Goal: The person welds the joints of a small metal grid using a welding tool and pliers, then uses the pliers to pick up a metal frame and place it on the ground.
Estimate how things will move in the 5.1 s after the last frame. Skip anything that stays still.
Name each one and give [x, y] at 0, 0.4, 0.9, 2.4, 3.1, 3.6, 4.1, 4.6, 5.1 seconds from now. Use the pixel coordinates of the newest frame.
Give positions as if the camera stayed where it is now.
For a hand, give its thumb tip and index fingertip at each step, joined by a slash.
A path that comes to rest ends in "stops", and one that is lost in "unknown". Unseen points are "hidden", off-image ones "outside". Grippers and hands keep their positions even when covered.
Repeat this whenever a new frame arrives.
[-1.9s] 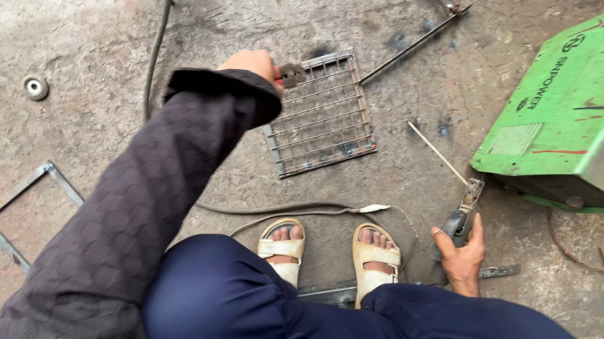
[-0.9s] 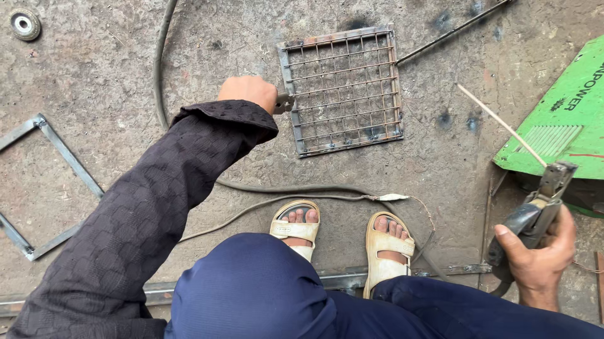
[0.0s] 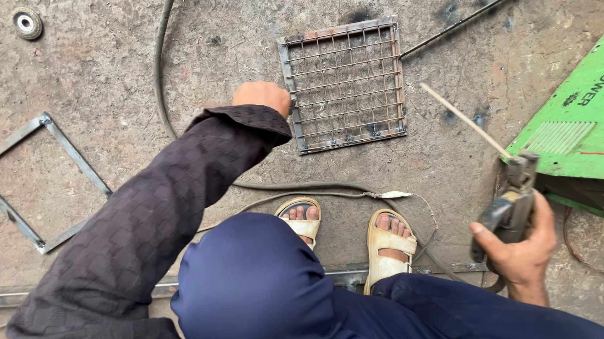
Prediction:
red-handled pliers: [292, 102] [312, 93] [339, 83] [398, 84] [398, 79] [395, 79] [404, 80] [401, 84] [415, 82]
welding electrode holder with rod: [512, 209] [510, 201] [499, 223] [510, 220] [492, 202] [484, 193] [489, 195] [488, 192] [487, 188]
left hand: [277, 106]/[274, 108] [279, 109]/[277, 110] [325, 77]/[316, 74] [384, 88]/[374, 77] [379, 92]/[371, 90] [382, 92]/[371, 84] [396, 89]/[384, 88] [391, 97]/[378, 90] [408, 95]/[395, 88]
right hand: [480, 223]/[524, 196] [466, 217]/[525, 179] [450, 242]/[536, 201] [469, 238]/[533, 204] [472, 216]/[503, 188] [465, 207]/[492, 179] [470, 207]/[499, 181] [471, 205]/[498, 178] [472, 204]/[498, 175]

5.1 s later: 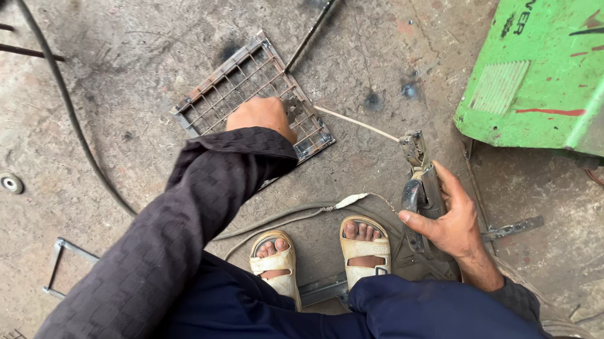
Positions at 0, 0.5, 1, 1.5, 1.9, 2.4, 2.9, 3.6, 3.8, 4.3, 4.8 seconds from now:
welding electrode holder with rod: [422, 186] [417, 180] [420, 180] [416, 182] [420, 179] [401, 163] [391, 156] [388, 158] [387, 158] [380, 136] [377, 130]
right hand: [404, 214]/[435, 164] [401, 205]/[428, 156] [411, 194]/[421, 157] [404, 201]/[421, 158] [405, 201]/[426, 155] [385, 183]/[407, 137] [374, 173]/[397, 131] [374, 174]/[394, 134] [374, 175]/[395, 134] [360, 154]/[386, 107] [355, 150]/[378, 102]

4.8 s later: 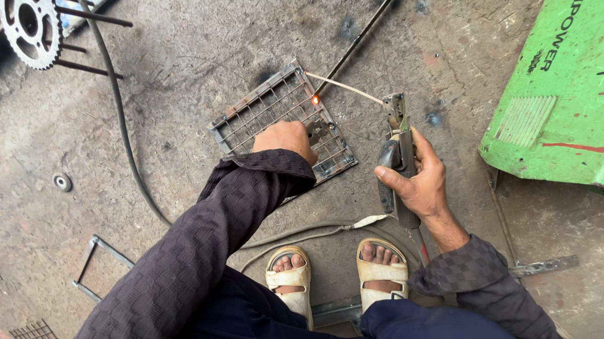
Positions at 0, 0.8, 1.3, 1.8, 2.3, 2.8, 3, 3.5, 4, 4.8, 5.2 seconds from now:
red-handled pliers: [314, 133] [214, 121] [210, 139] [211, 143] [212, 145] [212, 134] [223, 119] [248, 101] [255, 101] [239, 118] [240, 110]
welding electrode holder with rod: [400, 153] [433, 223] [383, 252] [372, 255] [383, 249] [399, 254] [402, 253] [415, 244] [418, 238] [570, 227] [398, 190]
left hand: [309, 154]/[297, 144] [199, 136]/[193, 132] [195, 141]/[186, 143] [198, 144]/[183, 146] [194, 145]/[184, 148] [199, 142]/[195, 138] [211, 131]/[204, 130] [238, 118]/[228, 113] [245, 105]/[236, 114] [239, 134]/[233, 124] [242, 132]/[235, 113]
right hand: [378, 171]/[402, 127] [406, 245]/[449, 188] [361, 276]/[397, 224] [354, 279]/[383, 228] [362, 275]/[395, 223] [377, 277]/[413, 225] [380, 277]/[416, 225] [389, 268]/[432, 216] [391, 263]/[432, 209] [475, 254]/[488, 215] [379, 231]/[415, 149]

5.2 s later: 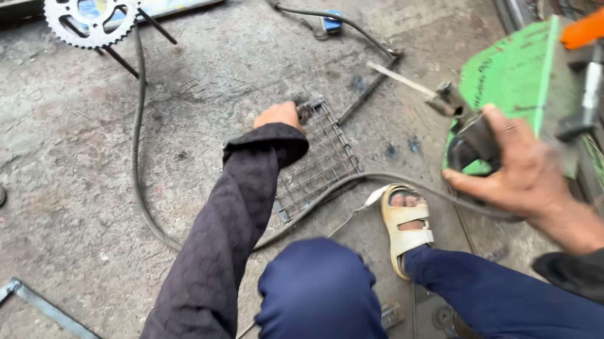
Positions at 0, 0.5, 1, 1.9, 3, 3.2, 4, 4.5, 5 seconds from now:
red-handled pliers: [303, 112] [311, 95] [312, 94] [313, 93] [311, 95] [312, 94] [228, 145] [153, 190] hidden
welding electrode holder with rod: [475, 137] [432, 139] [431, 123] [426, 118] [426, 111] [426, 113] hidden hidden hidden
left hand: [303, 130]/[293, 116] [305, 110]/[298, 106] [309, 102]/[300, 101] [317, 110]/[302, 109] [319, 114]/[303, 109] [320, 114]/[306, 113] [319, 110]/[314, 112] [169, 200]/[172, 197] [154, 193]/[156, 190]
right hand: [454, 176]/[491, 105] [418, 160]/[432, 125] [423, 142]/[422, 116] [421, 138]/[420, 110] [422, 132]/[422, 105] [420, 133]/[422, 106] [404, 135]/[415, 119] unknown

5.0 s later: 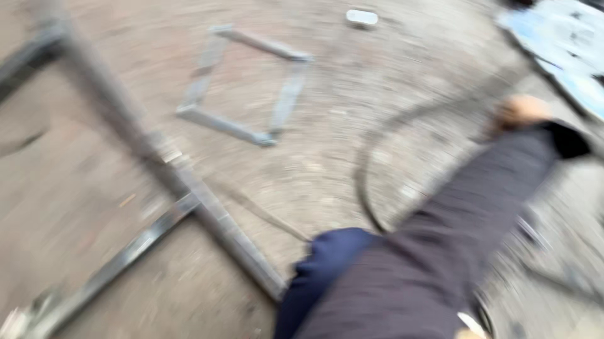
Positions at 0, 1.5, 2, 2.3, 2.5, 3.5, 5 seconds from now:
red-handled pliers: hidden outside [553, 288] outside [530, 268] [578, 263] [601, 302]
left hand: [465, 142]/[456, 139] [484, 257]/[493, 221] [484, 258]/[498, 223] [482, 256]/[496, 221] [480, 257]/[491, 222] [482, 257]/[495, 222] [454, 262]/[473, 220]
right hand: [574, 294]/[592, 294] [561, 297]/[554, 297] [554, 278]/[553, 280] [565, 286]/[558, 289] [518, 270]/[519, 275] [555, 274]/[554, 276] [562, 294]/[561, 294]

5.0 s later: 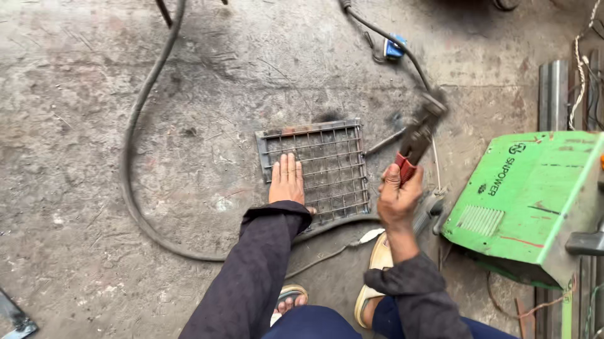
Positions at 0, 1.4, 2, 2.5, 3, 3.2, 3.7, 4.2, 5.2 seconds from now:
red-handled pliers: [415, 143] [331, 152] [358, 98] [421, 193] [343, 122] [341, 136] [377, 195] [392, 205] [376, 82]
left hand: [316, 210]/[296, 159] [321, 206]/[299, 150] [319, 206]/[296, 151] [410, 127]/[402, 151] [343, 126]/[348, 121] [338, 128]/[341, 125] [348, 214]/[360, 211] [370, 179]/[377, 155] [379, 98]/[387, 91]
right hand: [390, 165]/[392, 161] [333, 167]/[344, 169] [363, 132]/[370, 130] [430, 218]/[436, 204] [456, 203]/[466, 208] [458, 204]/[472, 211] [410, 179]/[397, 186] [415, 220]/[398, 215] [442, 206]/[428, 205]

